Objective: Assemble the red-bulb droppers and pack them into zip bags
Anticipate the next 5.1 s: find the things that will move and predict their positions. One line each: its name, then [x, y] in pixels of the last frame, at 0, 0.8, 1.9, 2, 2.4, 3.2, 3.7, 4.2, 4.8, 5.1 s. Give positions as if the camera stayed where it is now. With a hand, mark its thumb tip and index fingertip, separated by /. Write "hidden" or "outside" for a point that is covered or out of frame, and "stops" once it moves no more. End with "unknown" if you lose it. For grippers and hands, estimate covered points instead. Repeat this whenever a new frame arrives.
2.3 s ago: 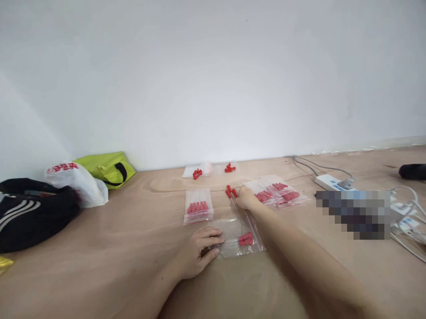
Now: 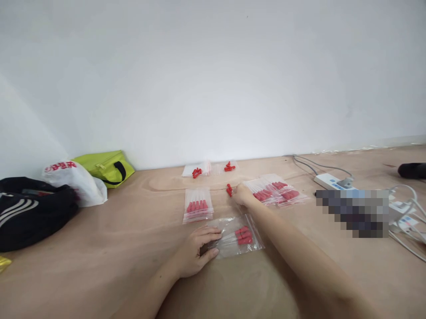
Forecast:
dropper with red bulb: [232, 196] [268, 211] hidden hidden hidden hidden hidden hidden hidden hidden
dropper with red bulb: [232, 198] [232, 198] [232, 198] [232, 198] [232, 198] [232, 198] [232, 198] [231, 196] [267, 210] [248, 222]
left hand: [217, 251]/[225, 238] [217, 250]/[225, 237] [216, 250]/[226, 237] [215, 250]/[226, 238] [216, 249]/[226, 237] [214, 247]/[226, 238] [214, 248]/[225, 238] [214, 250]/[225, 239] [214, 248]/[225, 234] [215, 248]/[223, 229]
right hand: [230, 191]/[231, 189] [264, 207]/[275, 196] [242, 224]/[249, 231] [243, 228]/[250, 236] [245, 232]/[242, 234] [241, 240]/[231, 237] [256, 210]/[262, 218] [232, 196]/[229, 187] [268, 205]/[272, 195] [258, 215]/[255, 212]

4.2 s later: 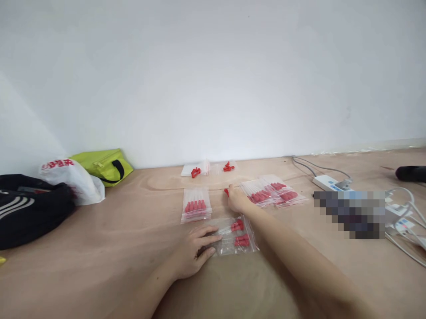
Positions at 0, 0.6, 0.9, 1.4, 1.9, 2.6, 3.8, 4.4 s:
clear zip bag of red-bulb droppers: [233, 237] [233, 233] [232, 233] [232, 234] [238, 243] [236, 222] [226, 201] [226, 200]
clear zip bag of red-bulb droppers: [196, 203] [196, 203] [196, 203] [196, 203] [196, 203] [190, 203] [186, 205] [186, 205]
dropper with red bulb: [230, 196] [265, 210] [245, 222] hidden hidden hidden hidden hidden
left hand: [211, 250]/[223, 239] [212, 249]/[223, 234] [212, 248]/[221, 229] [213, 249]/[222, 230] [213, 250]/[228, 241] [210, 212]/[211, 207] [221, 216]/[221, 214] [213, 213]/[216, 215]
right hand: [231, 196]/[227, 187] [267, 206]/[271, 196] [257, 216]/[253, 213] [245, 226]/[245, 229] [249, 224]/[250, 223] [253, 214]/[258, 220] [241, 214]/[239, 216] [240, 211]/[239, 214]

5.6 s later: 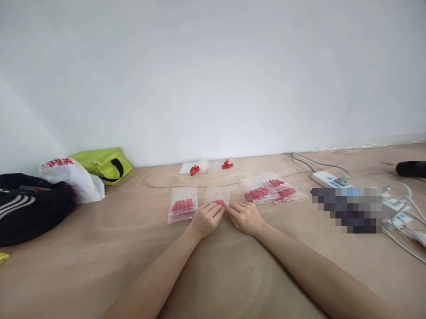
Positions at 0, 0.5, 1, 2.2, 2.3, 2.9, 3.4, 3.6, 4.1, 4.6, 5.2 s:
clear zip bag of red-bulb droppers: [183, 202] [183, 202] [183, 202] [184, 201] [186, 197] [224, 197] stops
left hand: [224, 211]/[225, 212] [217, 210]/[217, 211] [208, 207]/[210, 208] [179, 202]/[183, 202] [183, 199]/[187, 197] [225, 217]/[229, 209] [214, 211]/[219, 211] [213, 211]/[218, 212] [214, 212]/[218, 212] [214, 212]/[217, 214] [211, 210]/[215, 212]
right hand: [228, 211]/[230, 214] [234, 210]/[231, 212] [237, 209]/[234, 211] [230, 208]/[229, 208] [231, 209]/[226, 204] [240, 208]/[233, 206] [239, 208]/[233, 206] [240, 206]/[236, 208] [224, 209]/[222, 210] [224, 209]/[226, 213] [236, 202]/[239, 206]

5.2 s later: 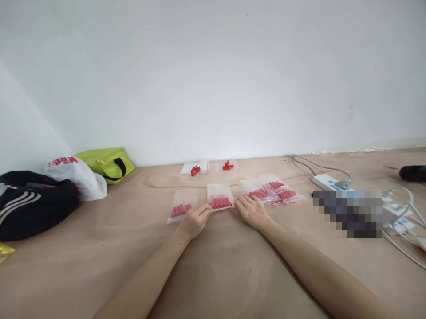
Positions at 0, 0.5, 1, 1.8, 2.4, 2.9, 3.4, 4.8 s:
clear zip bag of red-bulb droppers: [220, 198] [211, 194] [177, 200] stops
small stack of filled zip bags: [182, 205] [183, 204] [182, 237] [176, 226] [235, 196] [226, 200] stops
left hand: [211, 211]/[214, 213] [192, 219]/[190, 207] [186, 260]/[187, 240] [180, 213]/[175, 207] [231, 194]/[232, 185] [211, 210]/[213, 202] [214, 210]/[219, 209] [212, 209]/[217, 210]
right hand: [236, 204]/[238, 208] [225, 201]/[220, 204] [226, 208]/[223, 205] [233, 208]/[229, 206] [244, 206]/[232, 201] [235, 208]/[225, 205] [241, 205]/[235, 206] [224, 206]/[224, 210]

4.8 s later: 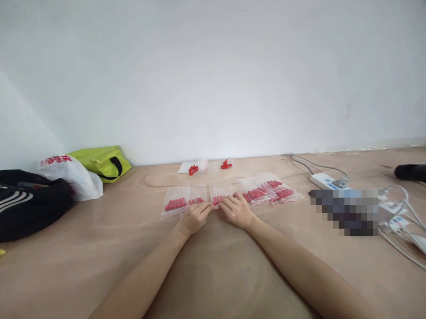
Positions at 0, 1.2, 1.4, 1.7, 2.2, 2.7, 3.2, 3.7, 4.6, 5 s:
small stack of filled zip bags: [222, 197] [193, 198] [191, 199] [190, 198] [183, 200] stops
clear zip bag of red-bulb droppers: [253, 191] [251, 192] [251, 191] [246, 190] [226, 197] stops
left hand: [210, 209]/[215, 209] [184, 205]/[184, 206] [182, 212]/[184, 205] [211, 212]/[213, 205] [219, 209]/[224, 206] [215, 208]/[217, 211] [215, 209]/[218, 209] [214, 209]/[217, 212] stops
right hand: [222, 205]/[222, 209] [259, 204]/[249, 194] [257, 200]/[249, 197] [243, 199]/[235, 196] [228, 208]/[222, 204] [241, 211]/[234, 206] [238, 204]/[236, 205] [241, 203]/[241, 208] [227, 205]/[228, 208] [237, 205]/[242, 208]

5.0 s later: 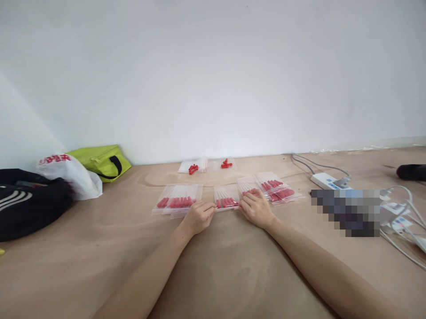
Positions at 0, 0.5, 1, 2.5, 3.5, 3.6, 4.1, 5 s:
clear zip bag of red-bulb droppers: [226, 198] [219, 197] [178, 196] stops
clear zip bag of red-bulb droppers: [250, 190] [250, 190] [250, 191] [228, 197] stops
left hand: [215, 210]/[218, 214] [217, 202]/[222, 202] [169, 200]/[176, 195] [218, 210]/[223, 209] [218, 208]/[222, 208] [217, 208]/[222, 208] [215, 209]/[222, 210] [221, 210]/[226, 211]
right hand: [237, 205]/[242, 208] [233, 211]/[229, 211] [243, 202]/[246, 196] [239, 206]/[236, 206] [225, 209]/[221, 209] [224, 209]/[221, 209] [231, 207]/[226, 210] [234, 208]/[231, 210]

